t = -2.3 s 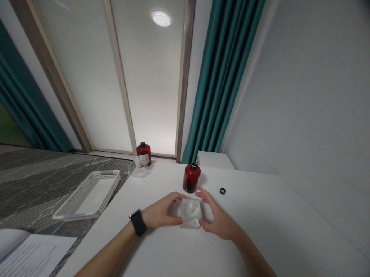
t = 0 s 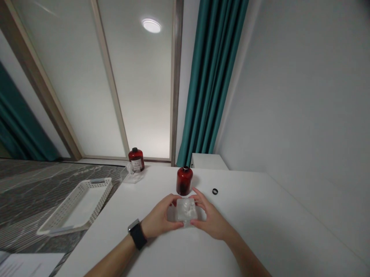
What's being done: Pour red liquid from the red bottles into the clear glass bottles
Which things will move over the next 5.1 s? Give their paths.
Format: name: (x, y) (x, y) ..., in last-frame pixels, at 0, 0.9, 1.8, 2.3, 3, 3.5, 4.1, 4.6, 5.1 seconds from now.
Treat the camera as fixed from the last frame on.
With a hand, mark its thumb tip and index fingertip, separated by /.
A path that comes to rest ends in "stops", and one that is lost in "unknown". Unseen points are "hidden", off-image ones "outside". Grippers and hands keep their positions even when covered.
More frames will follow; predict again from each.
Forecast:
small black bottle cap: (215, 192) (215, 191) (189, 162) (185, 166) (185, 167) stops
left hand: (181, 225)/(184, 202) (174, 208)/(179, 196) (183, 180)/(183, 166) (184, 180)/(185, 168) (184, 180)/(185, 168) (184, 181)/(184, 169) (184, 181)/(185, 170) (184, 178)/(183, 172) (184, 179)/(183, 172)
right hand: (192, 224)/(192, 189) (216, 192)/(213, 185) (191, 164)/(190, 163) (188, 170)/(185, 168) (191, 168)/(186, 168) (192, 169)/(186, 165) (187, 172)/(185, 168) stops

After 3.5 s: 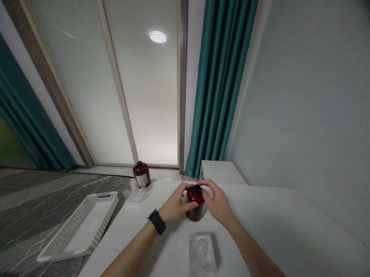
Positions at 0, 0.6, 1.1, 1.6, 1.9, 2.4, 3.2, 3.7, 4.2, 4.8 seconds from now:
left hand: (196, 204)/(195, 188) (196, 205)/(196, 190) (195, 202)/(194, 193) (196, 203)/(194, 194) (195, 204)/(195, 194) (195, 204)/(195, 193) (196, 195)/(193, 193) (196, 197)/(195, 194) (196, 193)/(192, 192) (197, 192)/(194, 192)
right hand: (205, 189)/(198, 184) (199, 193)/(196, 188) (202, 193)/(195, 193) (202, 193)/(196, 189) (200, 193)/(193, 188) (200, 194)/(196, 189) (193, 216)/(194, 194) (193, 217)/(193, 194) (190, 212)/(196, 193) (190, 212)/(195, 193)

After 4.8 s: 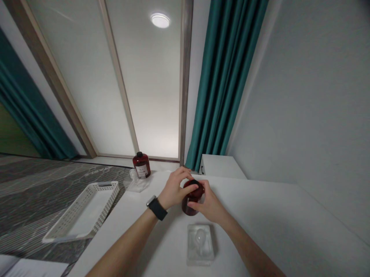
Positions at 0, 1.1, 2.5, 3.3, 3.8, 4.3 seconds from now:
clear square glass bottle: (200, 243) (200, 243) (215, 214) (243, 207) (269, 197) (289, 189)
red bottle with white label: (193, 198) (192, 196) (173, 185) stops
small black bottle cap: (195, 183) (193, 184) (175, 174) (175, 174) (175, 174) hidden
left hand: (198, 184)/(194, 184) (195, 202)/(195, 174) (211, 226)/(212, 201) (237, 219)/(235, 200) (261, 207)/(258, 191) (278, 198)/(275, 185)
right hand: (190, 203)/(195, 185) (206, 271)/(197, 219) (219, 228)/(216, 201) (247, 222)/(241, 195) (279, 207)/(273, 195) (316, 205)/(317, 200)

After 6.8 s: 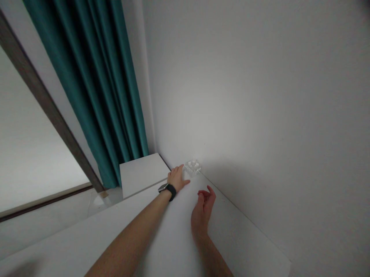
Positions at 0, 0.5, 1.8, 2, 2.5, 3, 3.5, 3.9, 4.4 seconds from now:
left hand: (188, 181)/(184, 166) (178, 193)/(179, 185) outside unknown
right hand: (202, 195)/(207, 187) (201, 196)/(205, 188) (55, 260)/(65, 242) outside outside outside unknown

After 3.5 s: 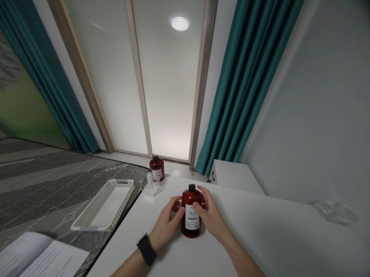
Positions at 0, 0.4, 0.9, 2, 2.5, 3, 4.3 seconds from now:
red bottle with white label: (191, 212) (201, 196) (208, 192) (206, 183) stops
small black bottle cap: (192, 188) (210, 180) (210, 180) (208, 172) stops
clear glass bottle with stopper: (153, 185) (153, 185) (153, 185) (153, 185) (153, 185) (167, 191) (183, 213)
left hand: (184, 207)/(185, 200) (184, 210)/(186, 209) (185, 216)/(187, 220) (186, 227)/(192, 229) (153, 189)/(142, 178) (162, 198)/(158, 183) (159, 171)/(155, 162)
right hand: (194, 202)/(196, 187) (206, 193)/(211, 181) (210, 194)/(213, 179) (208, 203)/(206, 190) (179, 205)/(174, 196) (175, 200)/(175, 184) (187, 219)/(189, 197)

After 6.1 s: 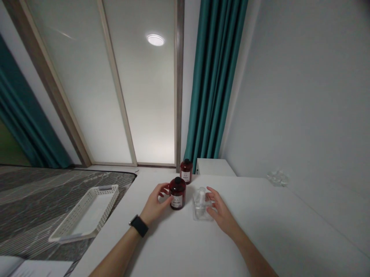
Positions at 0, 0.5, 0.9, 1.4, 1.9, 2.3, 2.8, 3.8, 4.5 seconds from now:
clear glass bottle with stopper: (202, 204) (204, 204) (191, 211) (163, 183) (166, 188) (175, 194) (188, 208) (192, 206) (192, 209)
red bottle with white label: (177, 193) (185, 193) (185, 193) (185, 193) (186, 195) (201, 194) (209, 195) (209, 191) (209, 191)
left hand: (171, 196)/(170, 185) (176, 199)/(175, 188) (183, 221)/(185, 196) (160, 188)/(153, 177) (163, 190)/(156, 178) (171, 198)/(166, 185) (183, 217)/(183, 195) (189, 214)/(187, 196) (189, 216)/(191, 200)
right hand: (207, 206)/(207, 190) (209, 206)/(212, 187) (196, 219)/(202, 195) (202, 206)/(204, 190) (183, 198)/(196, 180) (200, 197)/(210, 179) (208, 197)/(218, 181) (196, 213)/(195, 199) (197, 208)/(194, 206)

